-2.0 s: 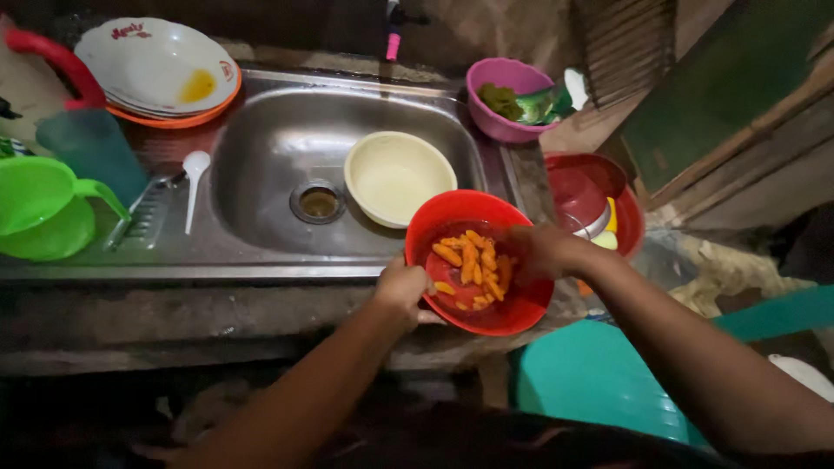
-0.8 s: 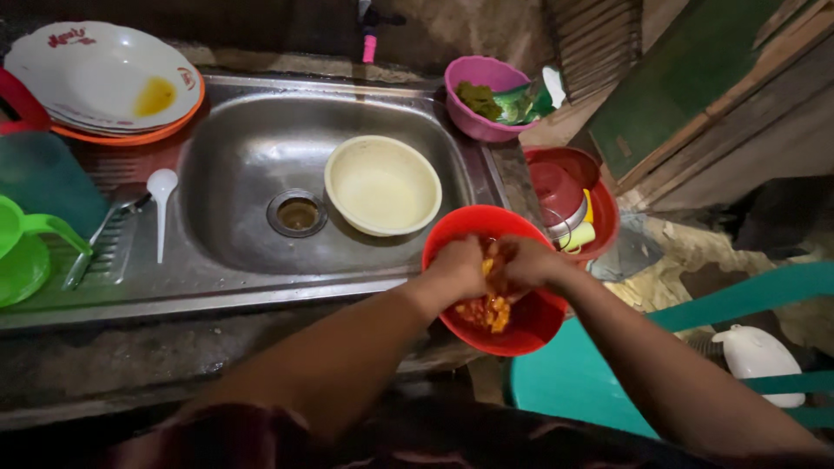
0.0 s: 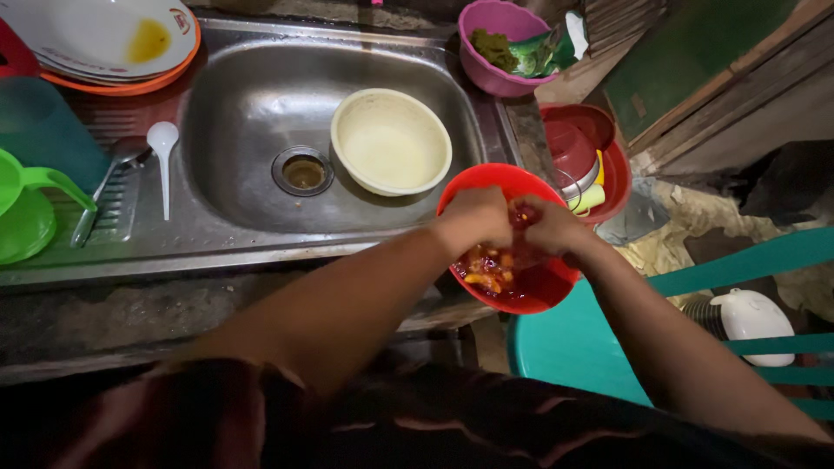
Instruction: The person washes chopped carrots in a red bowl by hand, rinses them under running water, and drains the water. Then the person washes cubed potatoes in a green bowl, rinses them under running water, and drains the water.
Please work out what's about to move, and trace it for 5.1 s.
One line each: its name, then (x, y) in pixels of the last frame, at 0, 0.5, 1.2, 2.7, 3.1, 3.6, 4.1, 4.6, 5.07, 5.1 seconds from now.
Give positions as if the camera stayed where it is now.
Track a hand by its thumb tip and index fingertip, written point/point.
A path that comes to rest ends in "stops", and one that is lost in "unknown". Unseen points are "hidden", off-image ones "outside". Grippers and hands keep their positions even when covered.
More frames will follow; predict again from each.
chopped carrot pieces: (490, 267) (497, 256) hidden (496, 245) (498, 255) (496, 251) (491, 256) (485, 262) (494, 235) (494, 233)
left hand: (498, 244)/(493, 221) (485, 250)/(482, 216) (477, 274)/(484, 221) (489, 283)/(490, 215) (503, 236)/(485, 202) (485, 244)/(475, 217) (487, 292)/(477, 215) (495, 250)/(490, 234) (488, 261)/(474, 211) (487, 254)/(471, 210)
right hand: (511, 246)/(508, 216) (482, 251)/(491, 223) (479, 265)/(486, 211) (490, 258)/(493, 205) (511, 238)/(514, 215) (490, 254)/(491, 222) (488, 288)/(481, 203) (514, 231)/(519, 217) (488, 256)/(485, 228) (491, 253)/(485, 231)

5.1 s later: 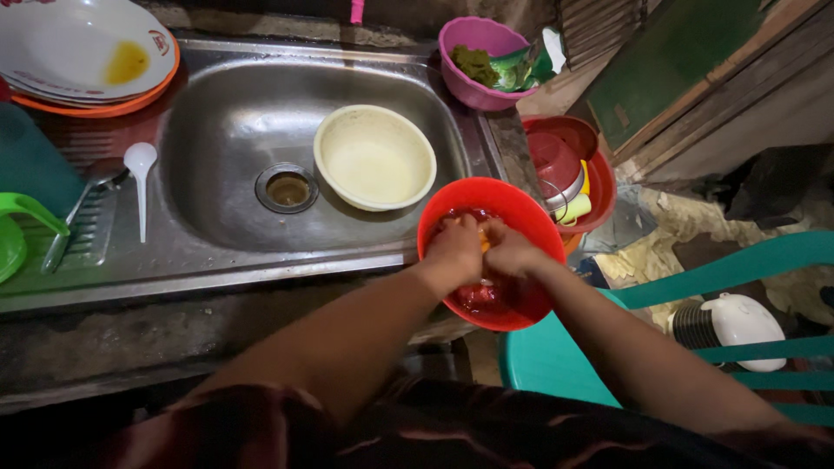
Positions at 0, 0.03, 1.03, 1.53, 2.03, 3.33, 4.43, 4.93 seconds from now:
red plastic bowl: (491, 253) (491, 253) (491, 253) (491, 253) (491, 253) (494, 253) (422, 105) (302, 60)
chopped carrot pieces: (485, 245) (485, 243) (485, 266) (488, 257) hidden (466, 255) (394, 124) (280, 86)
left hand: (479, 271)/(465, 221) (478, 264)/(462, 220) (495, 242)/(481, 238) (482, 275)/(469, 220) (477, 282)/(472, 230) (436, 244)/(443, 236) (347, 127)/(359, 101) (232, 99)/(232, 60)
right hand: (479, 265)/(477, 238) (482, 263)/(477, 241) (504, 237)/(499, 219) (479, 260)/(490, 234) (491, 299)/(478, 212) (498, 245)/(505, 223) (426, 118)/(438, 87) (309, 87)/(323, 29)

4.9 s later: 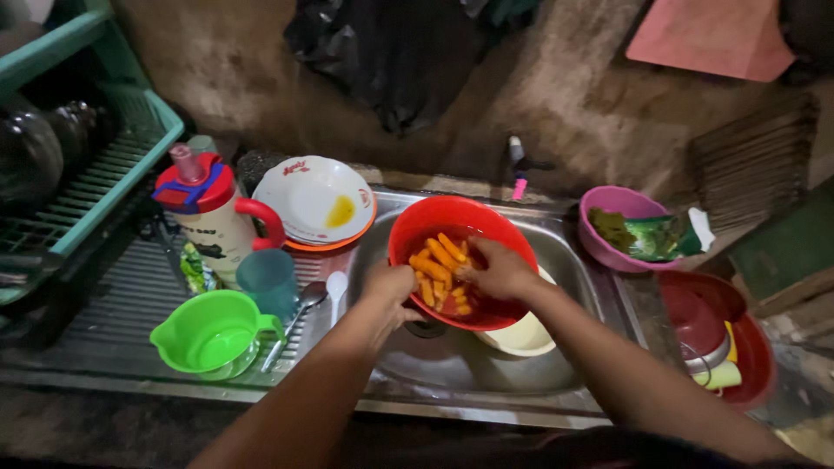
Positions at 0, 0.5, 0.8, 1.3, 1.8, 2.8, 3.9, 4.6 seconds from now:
red plastic bowl: (463, 262) (422, 258) (399, 253) (376, 240) (390, 238) (452, 235) (464, 230) (466, 231)
chopped carrot pieces: (442, 272) (399, 269) (376, 266) (351, 251) (364, 245) (426, 230) (440, 217) (452, 207)
left hand: (414, 282)/(416, 256) (375, 274)/(372, 251) (356, 270)/(357, 245) (335, 251)/(325, 235) (351, 245)/(335, 234) (420, 239)/(411, 231) (430, 227)/(413, 209) (449, 217)/(423, 200)
right hand: (460, 273)/(473, 236) (402, 274)/(409, 236) (376, 274)/(388, 232) (347, 257)/(361, 223) (362, 248)/(374, 225) (419, 243)/(421, 225) (433, 234)/(451, 214) (427, 238)/(466, 205)

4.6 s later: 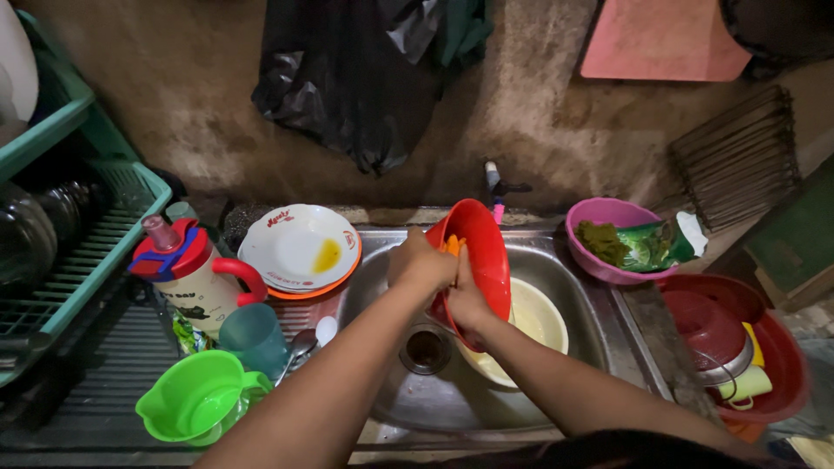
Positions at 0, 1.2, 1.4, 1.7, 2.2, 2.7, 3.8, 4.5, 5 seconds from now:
red plastic bowl: (470, 270) (486, 284) (497, 282) (487, 275) (492, 260) stops
chopped carrot pieces: (452, 248) (465, 291) (475, 292) (484, 287) (489, 274) stops
left hand: (451, 258)/(422, 244) (450, 298)/(454, 288) (461, 302)/(463, 292) (458, 295)/(464, 282) (459, 286)/(459, 276) (461, 283)/(460, 273) stops
right hand: (431, 281)/(466, 242) (467, 296)/(464, 295) (482, 288)/(481, 288) (509, 241)/(519, 220) (515, 218)/(523, 189) (514, 215)/(520, 194) (514, 217)/(521, 192) (514, 216)/(521, 192) (518, 209)/(516, 197)

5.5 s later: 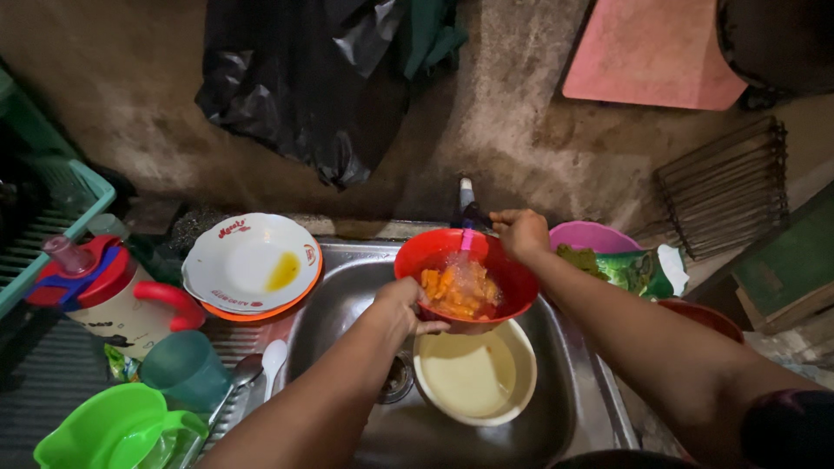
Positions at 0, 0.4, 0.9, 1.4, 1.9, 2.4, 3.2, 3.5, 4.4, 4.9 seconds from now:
red plastic bowl: (467, 279) (466, 278) (463, 279) (458, 284) (506, 332) (585, 393) outside outside outside outside
chopped carrot pieces: (459, 288) (459, 290) (455, 298) (451, 303) (493, 348) (561, 407) outside outside (609, 447) (612, 442)
black tap handle: (485, 218) (484, 217) (483, 218) (496, 199) (496, 199) (496, 199) (496, 199) (496, 199) hidden hidden
left hand: (427, 301)/(428, 286) (426, 302)/(424, 287) (422, 305)/(424, 290) (412, 308)/(417, 296) (442, 347)/(447, 335) (505, 395)/(512, 385) outside/(553, 453) (577, 456)/(549, 425) (606, 456)/(578, 410) outside/(582, 423)
right hand: (497, 226)/(495, 217) (497, 225)/(495, 215) (502, 224)/(494, 217) (500, 207)/(507, 185) (542, 309)/(545, 300) (617, 367)/(623, 360) (677, 435)/(677, 428) (678, 436)/(684, 416) (603, 460)/(598, 430) outside/(588, 414)

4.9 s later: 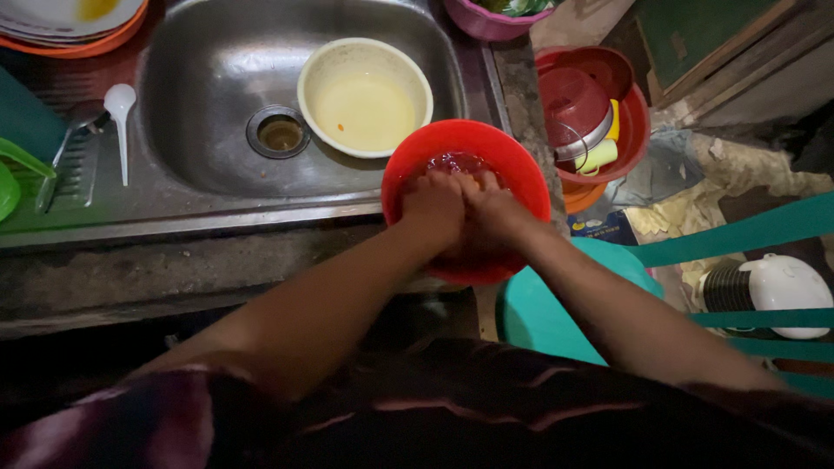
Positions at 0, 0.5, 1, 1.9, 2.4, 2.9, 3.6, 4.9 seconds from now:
chopped carrot pieces: (467, 196) (467, 192) (466, 200) (467, 203) (449, 185) (458, 209) (467, 205) hidden
left hand: (455, 225)/(447, 181) (461, 226)/(446, 176) (463, 216)/(454, 180) (480, 233)/(447, 175) (473, 230)/(450, 175) (466, 215)/(454, 210) (478, 224)/(444, 189) (463, 263)/(453, 182)
right hand: (459, 224)/(452, 173) (473, 208)/(477, 159) (459, 219)/(463, 181) (465, 227)/(467, 209) (473, 258)/(456, 176) (481, 201)/(477, 190) (467, 225)/(466, 201) (481, 272)/(470, 180)

